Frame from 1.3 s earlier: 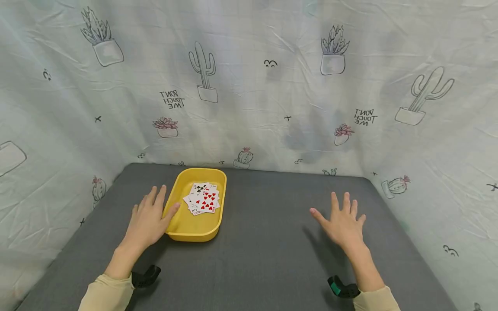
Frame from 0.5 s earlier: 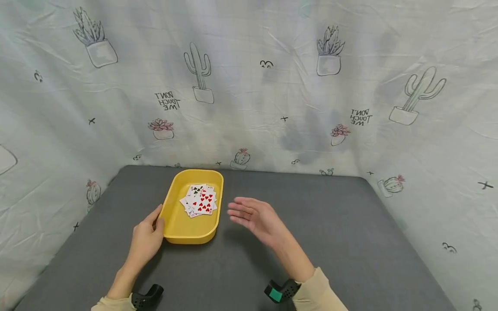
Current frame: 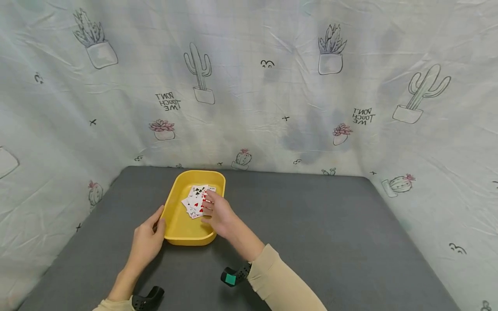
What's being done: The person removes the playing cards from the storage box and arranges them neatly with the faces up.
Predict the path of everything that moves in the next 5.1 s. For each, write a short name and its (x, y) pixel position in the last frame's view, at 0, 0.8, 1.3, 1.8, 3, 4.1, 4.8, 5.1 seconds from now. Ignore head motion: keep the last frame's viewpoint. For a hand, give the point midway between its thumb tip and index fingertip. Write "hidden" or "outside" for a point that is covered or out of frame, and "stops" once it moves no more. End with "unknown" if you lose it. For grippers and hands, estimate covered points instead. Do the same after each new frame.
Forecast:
ten of hearts playing card: (205, 204) (201, 207) (201, 207) (202, 207) (180, 219) (178, 218) (204, 190) (236, 193)
right hand: (202, 193) (209, 188) (201, 188) (193, 205) (187, 211) (184, 212) (212, 186) (242, 190)

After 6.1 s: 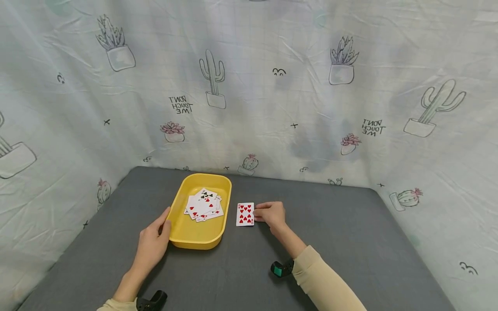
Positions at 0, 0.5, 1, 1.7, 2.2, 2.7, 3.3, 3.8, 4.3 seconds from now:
four of hearts playing card: (201, 207) (201, 207) (201, 207) (201, 207) (198, 208) (199, 214) (202, 209) (197, 210) (189, 219)
right hand: (252, 212) (251, 213) (250, 215) (231, 200) (202, 202) (203, 203) (203, 196) (202, 199) (198, 205)

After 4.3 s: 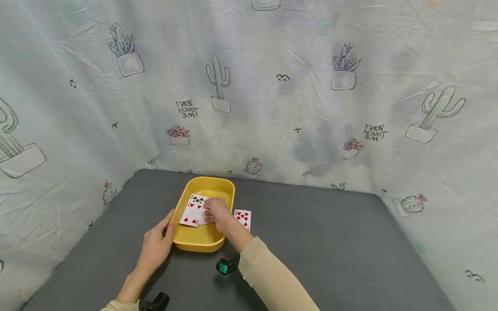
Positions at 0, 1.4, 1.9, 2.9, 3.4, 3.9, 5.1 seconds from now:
four of hearts playing card: (191, 214) (190, 218) (189, 229) (194, 220) (195, 220) (212, 206) (269, 222)
right hand: (201, 204) (200, 208) (191, 221) (195, 220) (197, 214) (216, 202) (273, 219)

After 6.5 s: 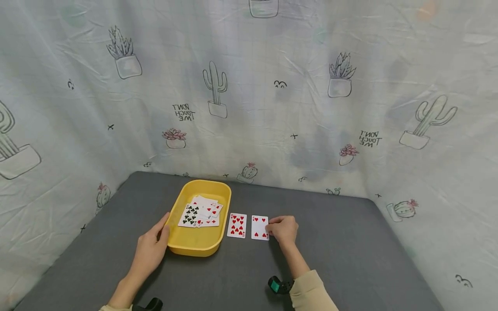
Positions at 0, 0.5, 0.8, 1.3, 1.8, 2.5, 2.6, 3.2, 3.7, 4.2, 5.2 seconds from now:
right hand: (266, 227) (266, 229) (265, 228) (268, 226) (268, 222) (237, 211) (229, 210) (198, 213) (195, 213) (192, 213) (199, 204)

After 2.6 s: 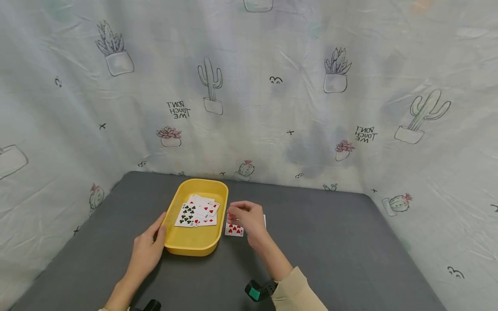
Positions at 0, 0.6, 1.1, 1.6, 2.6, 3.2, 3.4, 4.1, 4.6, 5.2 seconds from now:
eight of clubs playing card: (186, 215) (186, 215) (186, 216) (183, 213) (185, 214) (184, 217) (182, 222) (181, 225) (181, 225) (185, 219)
right hand: (226, 209) (195, 212) (192, 213) (189, 213) (196, 203) (193, 210) (191, 213) (186, 219) (188, 218) (192, 211)

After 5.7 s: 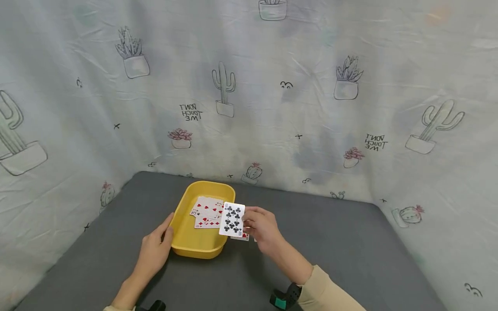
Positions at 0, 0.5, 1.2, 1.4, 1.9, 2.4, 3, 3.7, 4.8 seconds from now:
eight of clubs playing card: (232, 219) (281, 225) (288, 230) (287, 229) (286, 231) stops
right hand: (240, 214) (288, 223) (294, 228) (292, 228) (291, 229) (291, 230) (291, 230) (293, 225) (204, 207)

